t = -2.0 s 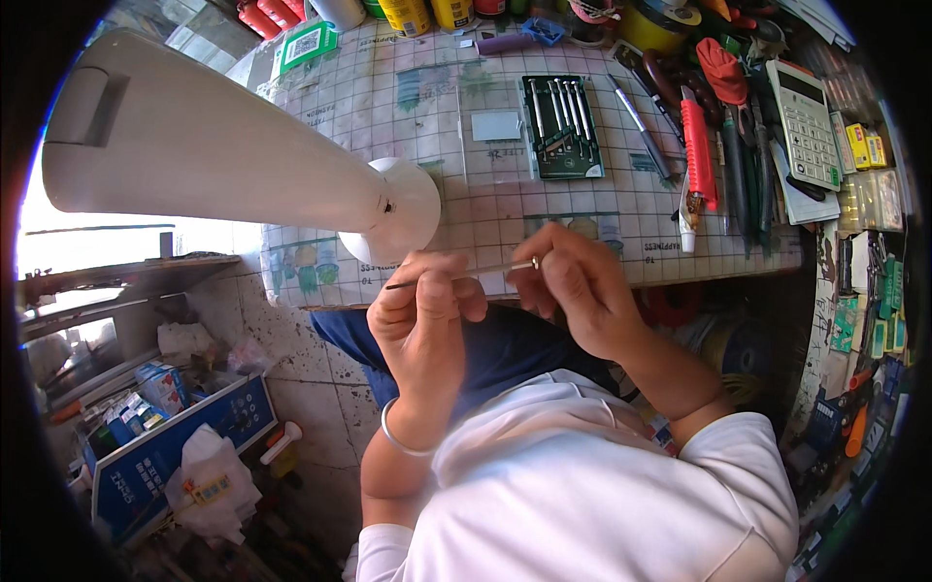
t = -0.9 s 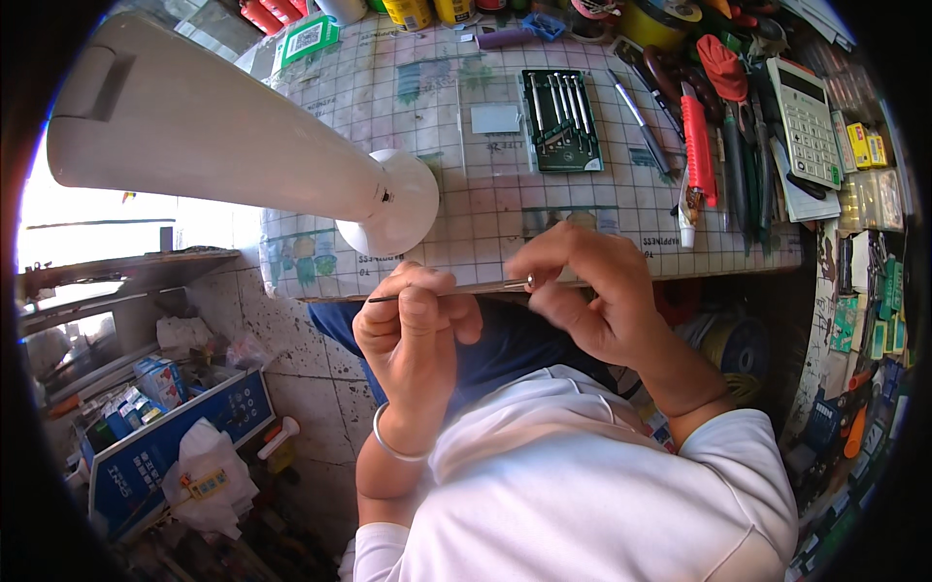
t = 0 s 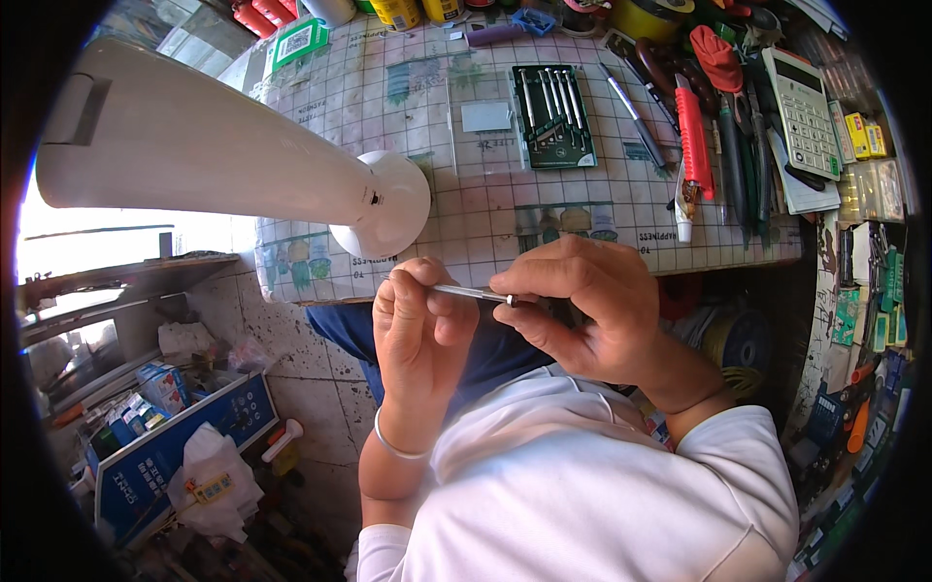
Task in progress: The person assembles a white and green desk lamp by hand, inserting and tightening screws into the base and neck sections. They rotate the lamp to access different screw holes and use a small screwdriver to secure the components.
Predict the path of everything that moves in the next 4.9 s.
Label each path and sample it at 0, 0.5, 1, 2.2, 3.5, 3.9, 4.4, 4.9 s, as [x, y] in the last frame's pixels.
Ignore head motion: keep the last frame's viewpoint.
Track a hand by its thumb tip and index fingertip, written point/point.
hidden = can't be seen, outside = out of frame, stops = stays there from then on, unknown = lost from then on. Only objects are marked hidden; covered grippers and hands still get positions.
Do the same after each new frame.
white and green folding desk lamp: [233, 156] [233, 156] [233, 156] [232, 194] [235, 199] [235, 202] stops
small silver precision screwdriver: [454, 291] [449, 307] [463, 304] [443, 184] [437, 188] [445, 186] [439, 181] [432, 195]
left hand: [386, 280]/[424, 276] [388, 318]/[431, 302] [428, 307]/[461, 294] [363, 215]/[321, 175] [359, 219]/[316, 181] stops
right hand: [498, 315]/[508, 283] [517, 309]/[520, 285] [512, 294]/[514, 271] [469, 200]/[474, 180] [447, 203]/[485, 201] [440, 196]/[461, 177] [421, 189]/[452, 176] [407, 204]/[441, 187]

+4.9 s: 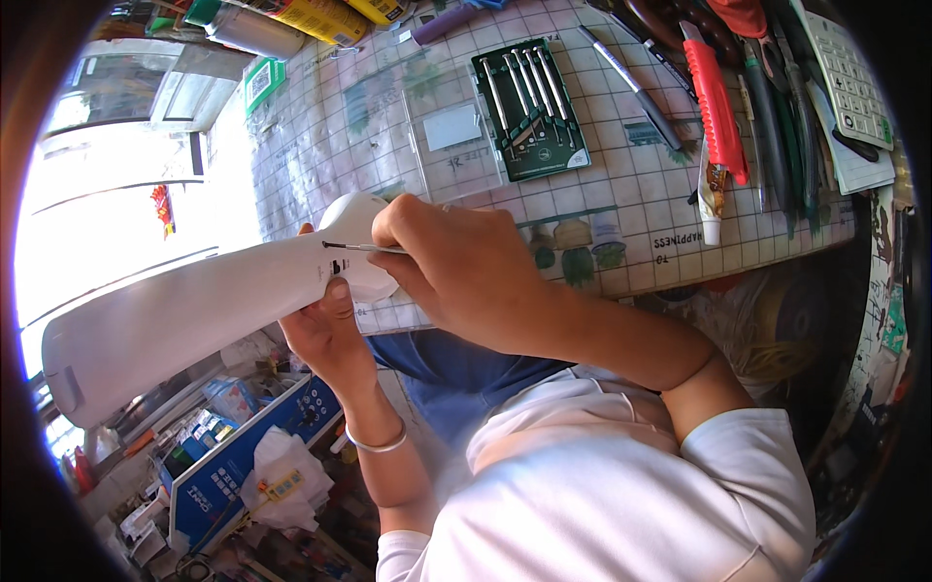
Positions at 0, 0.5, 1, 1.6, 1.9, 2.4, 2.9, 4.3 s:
white and green folding desk lamp: [211, 304] [212, 304] [213, 302] [208, 295] [210, 283] [215, 286] [211, 270] [203, 273]
small silver precision screwdriver: [390, 250] [389, 242] [405, 235] [345, 200] [344, 205] [352, 194] [462, 133] [384, 262]
left hand: [340, 277]/[291, 250] [340, 278]/[290, 248] [347, 283]/[294, 259] [361, 273]/[309, 260] [363, 272]/[309, 256] [369, 272]/[318, 258] [366, 270]/[316, 257] [346, 268]/[275, 219]
right hand: [367, 265]/[398, 239] [391, 249]/[412, 231] [409, 242]/[422, 223] [348, 239]/[340, 225] [354, 242]/[343, 229] [364, 243]/[351, 234] [457, 169]/[452, 160] [402, 263]/[392, 251]

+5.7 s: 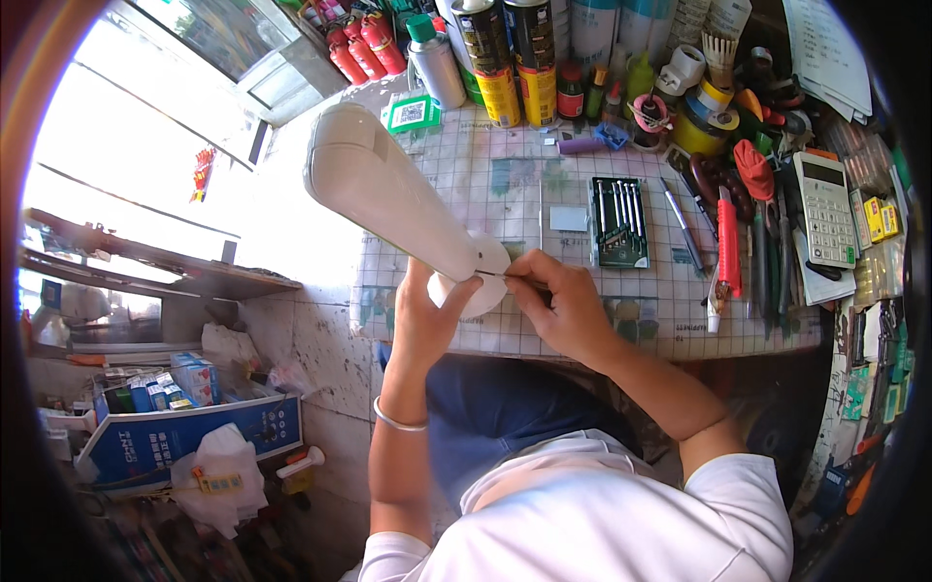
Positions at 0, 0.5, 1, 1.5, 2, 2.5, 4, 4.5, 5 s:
white and green folding desk lamp: [405, 208] [400, 202] [390, 200] [386, 193] [414, 190] [443, 192] [411, 470] [414, 463] [418, 453]
small silver precision screwdriver: [513, 278] [506, 284] [506, 276] [504, 278] [506, 276] [510, 275] [484, 475] [485, 475] [509, 455]
left hand: [476, 282]/[452, 241] [474, 279]/[451, 238] [474, 278]/[453, 236] [471, 280]/[452, 237] [476, 280]/[454, 235] [479, 279]/[454, 227] [493, 503]/[448, 438] [493, 494]/[449, 434] [504, 490]/[463, 425]
right hand: [511, 282]/[511, 274] [501, 287]/[501, 288] [511, 289]/[510, 276] [504, 272]/[487, 293] [502, 284]/[500, 266] [503, 276]/[506, 270] [506, 488]/[488, 472] [499, 492]/[491, 469] [506, 473]/[519, 449]

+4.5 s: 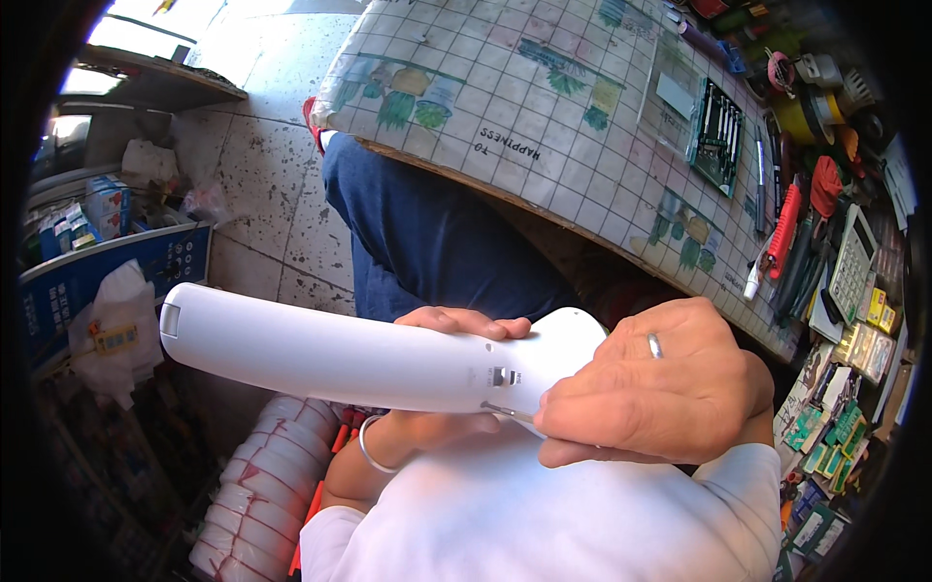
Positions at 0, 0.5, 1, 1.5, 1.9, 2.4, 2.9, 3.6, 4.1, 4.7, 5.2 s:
white and green folding desk lamp: [379, 364] [382, 344] [375, 346] [373, 344] [372, 344] [369, 343] [366, 335] [354, 356] [353, 360] [362, 351] [367, 352]
small silver precision screwdriver: [540, 420] [564, 385] [558, 381] [556, 391] [561, 381] [557, 370] [560, 355] [537, 371] [530, 379] [526, 399] [537, 407]
left hand: [498, 430]/[452, 324] [509, 423]/[468, 310] [512, 404]/[476, 313] [522, 398]/[485, 316] [522, 401]/[488, 323] [517, 395]/[488, 322] [525, 390]/[504, 340] [517, 400]/[474, 323] [518, 402]/[480, 329] [515, 408]/[470, 322] [500, 430]/[447, 313]
right hand: [553, 448]/[565, 415] [554, 413]/[586, 378] [569, 402]/[580, 372] [563, 404]/[586, 382] [574, 393]/[603, 372] [571, 377]/[598, 364] [582, 363]/[605, 353] [583, 378]/[575, 365] [558, 398]/[607, 372] [556, 414]/[554, 402] [565, 417]/[608, 400]

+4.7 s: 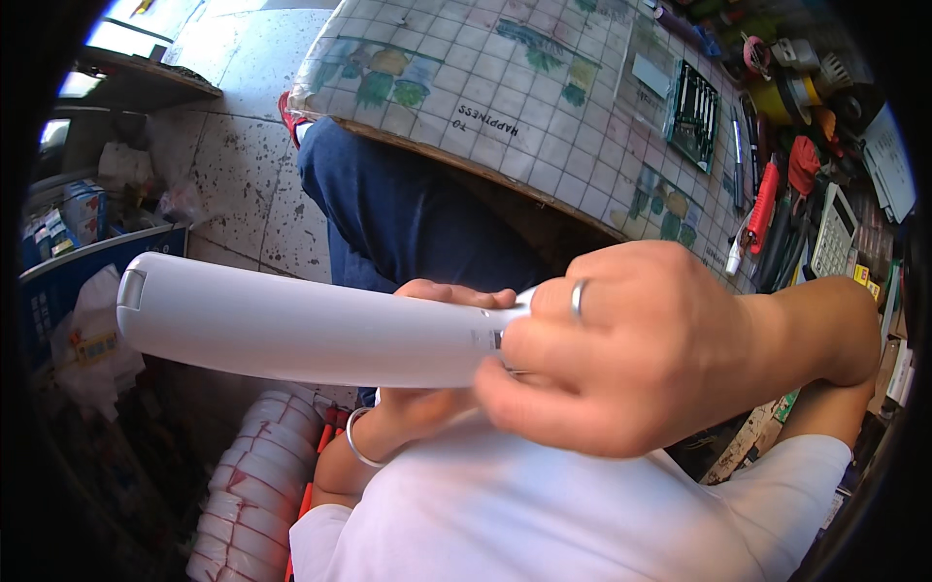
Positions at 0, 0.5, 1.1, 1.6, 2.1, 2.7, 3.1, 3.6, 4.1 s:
white and green folding desk lamp: [342, 335] [347, 334] [348, 328] [347, 325] [340, 295] outside [634, 44] outside outside
small silver precision screwdriver: [517, 372] [529, 379] [509, 375] [510, 376] [579, 338] [670, 83] [640, 93] [603, 107] [603, 98]
left hand: [503, 388]/[453, 298] [490, 410]/[428, 289] [492, 409]/[435, 287] [491, 402]/[449, 290] [518, 376]/[473, 259] [635, 168]/[586, 67] [590, 110]/[601, 25] [546, 93]/[540, 2] [570, 112]/[536, 8]
right hand: [549, 387]/[546, 373] [558, 389]/[603, 367] [566, 381]/[584, 364] [549, 384]/[581, 355] [591, 335]/[592, 315] [681, 115]/[656, 86] [629, 86]/[596, 58] [582, 96]/[564, 61] [582, 99]/[593, 81]

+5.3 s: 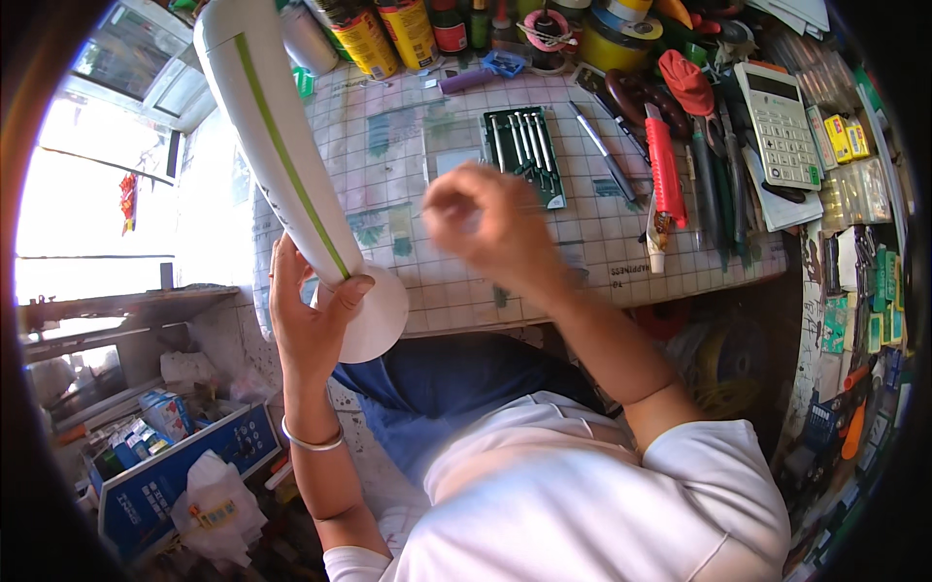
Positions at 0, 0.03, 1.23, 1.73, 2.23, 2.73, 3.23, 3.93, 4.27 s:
white and green folding desk lamp: [296, 186] [288, 185] [342, 266] [312, 330] [274, 354] [267, 347] [265, 370] [267, 347] [256, 374]
small silver precision screwdriver: [449, 208] [463, 197] [401, 236] [401, 236] [401, 236] [401, 236] [401, 236] [401, 236] [401, 247]
left hand: [373, 279]/[318, 226] [368, 283]/[318, 230] [372, 347]/[322, 297] [252, 384]/[268, 318] [166, 407]/[160, 349] [170, 427]/[159, 390] [118, 371]/[143, 358] [218, 385]/[254, 326] [227, 392]/[262, 337]
right hand: [430, 215]/[434, 205] [447, 206]/[451, 200] [389, 371]/[357, 309] [398, 353]/[382, 341] [408, 375]/[397, 384] [450, 400]/[422, 384] [474, 412]/[445, 398] [412, 418]/[396, 406] [438, 245]/[400, 239]

